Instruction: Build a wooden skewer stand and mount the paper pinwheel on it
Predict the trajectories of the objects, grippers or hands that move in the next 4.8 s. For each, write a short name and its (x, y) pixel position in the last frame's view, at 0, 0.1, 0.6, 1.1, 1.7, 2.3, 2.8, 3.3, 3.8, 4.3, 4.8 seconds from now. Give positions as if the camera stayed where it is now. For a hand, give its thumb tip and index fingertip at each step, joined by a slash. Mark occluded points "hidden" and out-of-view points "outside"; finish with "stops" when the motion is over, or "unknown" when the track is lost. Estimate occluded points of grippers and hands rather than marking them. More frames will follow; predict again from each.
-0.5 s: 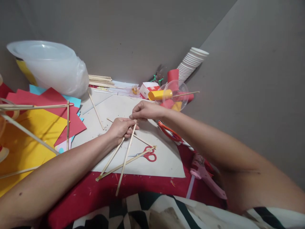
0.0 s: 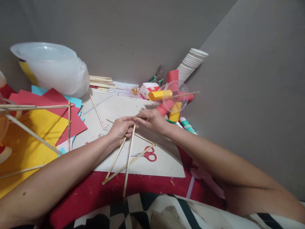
wooden stick frame: (129, 157) (129, 157) (129, 156) (129, 156) (129, 155) (127, 155) (125, 154) (121, 152) (121, 151) (121, 150) (124, 153)
left hand: (135, 124)/(137, 121) (135, 124)/(137, 121) (136, 120)/(135, 121) (137, 121)/(135, 121) (137, 120)/(139, 121) (140, 123)/(140, 127) (136, 122)/(135, 122) (135, 118)/(133, 120) (136, 118)/(134, 119) (136, 117)/(135, 118) (138, 122)/(136, 127)
right hand: (134, 119)/(134, 124) (136, 120)/(135, 124) (137, 126)/(138, 127) (139, 125)/(142, 125) (139, 120)/(140, 120) (136, 122)/(141, 121) (134, 117)/(134, 120) (137, 121)/(134, 121) (138, 124)/(139, 125) (137, 121)/(140, 122) (131, 120)/(137, 120)

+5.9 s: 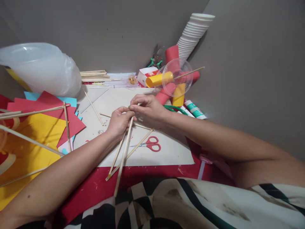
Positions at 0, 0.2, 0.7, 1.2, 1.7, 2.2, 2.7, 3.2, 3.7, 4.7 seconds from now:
wooden stick frame: (125, 149) (124, 148) (121, 144) (121, 143) (121, 143) (122, 146) (130, 139) (130, 135) (132, 130) (134, 130)
left hand: (136, 113)/(132, 113) (134, 114)/(132, 113) (129, 106)/(127, 109) (128, 105)/(127, 110) (128, 106)/(129, 109) (127, 105)/(124, 111) (124, 103)/(123, 108) (123, 103)/(124, 106) (126, 101)/(124, 106) (119, 100)/(117, 107)
right hand: (129, 107)/(133, 111) (132, 109)/(134, 113) (138, 104)/(136, 104) (125, 111)/(132, 113) (128, 107)/(132, 108) (119, 123)/(132, 129) (131, 130)/(133, 129) (134, 120)/(131, 121) (144, 101)/(138, 101) (128, 120)/(127, 118)

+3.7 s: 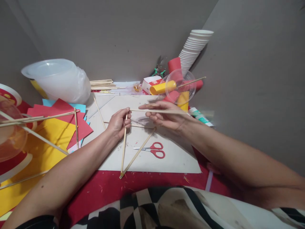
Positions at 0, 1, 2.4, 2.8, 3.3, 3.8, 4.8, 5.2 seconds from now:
wooden stick frame: (137, 135) (139, 135) (168, 146) (157, 158) (146, 162) (144, 163) (138, 164) (140, 164)
left hand: (132, 108)/(130, 112) (125, 107)/(124, 113) (120, 112)/(119, 119) (117, 123)/(115, 131) (106, 127)/(103, 136) (109, 129)/(106, 137) (106, 131)/(106, 137) (124, 134)/(122, 121)
right hand: (149, 108)/(143, 108) (134, 126)/(133, 124) (186, 121)/(194, 127) (182, 99)/(177, 119) (161, 110)/(169, 130) (161, 119)/(165, 133) (157, 120)/(161, 133) (155, 123)/(160, 135)

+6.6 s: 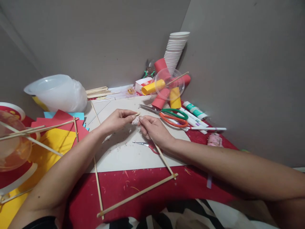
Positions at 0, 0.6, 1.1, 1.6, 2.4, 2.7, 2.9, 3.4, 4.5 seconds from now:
wooden stick frame: (129, 159) (127, 161) (127, 165) (127, 162) (128, 163) (128, 163) (129, 164) (127, 164) (131, 166)
rubber band: hidden hidden hidden hidden hidden hidden hidden (126, 90) (153, 110)
left hand: (137, 118)/(141, 117) (137, 116)/(140, 113) (137, 117)/(141, 114) (135, 115)/(138, 112) (138, 117)/(141, 117) (138, 118)/(141, 117) (138, 118)/(141, 117) (137, 117)/(140, 117) (148, 120)/(146, 112)
right hand: (137, 116)/(138, 126) (138, 115)/(139, 126) (139, 117)/(139, 129) (139, 90)/(139, 93) (131, 98)/(129, 95) (130, 101)/(129, 97) (131, 97)/(129, 95) (124, 84)/(127, 82) (152, 110)/(155, 107)

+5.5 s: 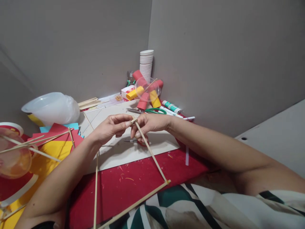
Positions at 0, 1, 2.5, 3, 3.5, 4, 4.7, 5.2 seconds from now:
wooden stick frame: (125, 167) (126, 161) (130, 159) (130, 159) (128, 161) (126, 163) (127, 164) (127, 160)
rubber band: (133, 124) (133, 116) (138, 118) (139, 117) (145, 112) (159, 118) (152, 136) (151, 134)
right hand: (138, 141)/(133, 139) (133, 114)/(136, 113) (144, 122)/(136, 116) (140, 115)/(142, 115) (144, 112)/(143, 114) (154, 106)/(158, 115) (139, 126)/(139, 132) (137, 125)/(139, 130)

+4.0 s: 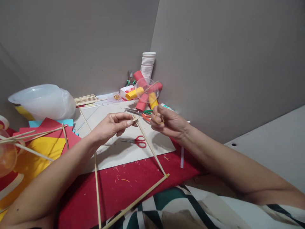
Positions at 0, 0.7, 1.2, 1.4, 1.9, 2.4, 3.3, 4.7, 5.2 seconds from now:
wooden stick frame: (125, 164) (126, 165) (126, 161) (128, 161) (134, 156) (137, 153) (132, 163) (123, 175) (123, 170)
rubber band: (161, 120) (152, 138) (151, 135) (152, 134) (152, 128) (139, 114) (140, 113) (142, 119) (143, 118)
left hand: (137, 123)/(137, 122) (138, 124)/(138, 121) (137, 124)/(140, 122) (140, 123)/(139, 121) (143, 117)/(141, 117) (144, 119)/(143, 117) (142, 117)/(141, 118) (146, 123)/(142, 128) (143, 121)/(142, 121)
right hand: (158, 107)/(160, 116) (140, 127)/(139, 133) (138, 125)/(138, 130) (139, 125)/(139, 129) (141, 121)/(141, 124) (145, 112)/(142, 108) (141, 108)/(138, 108) (140, 124)/(142, 123) (149, 122)/(152, 125)

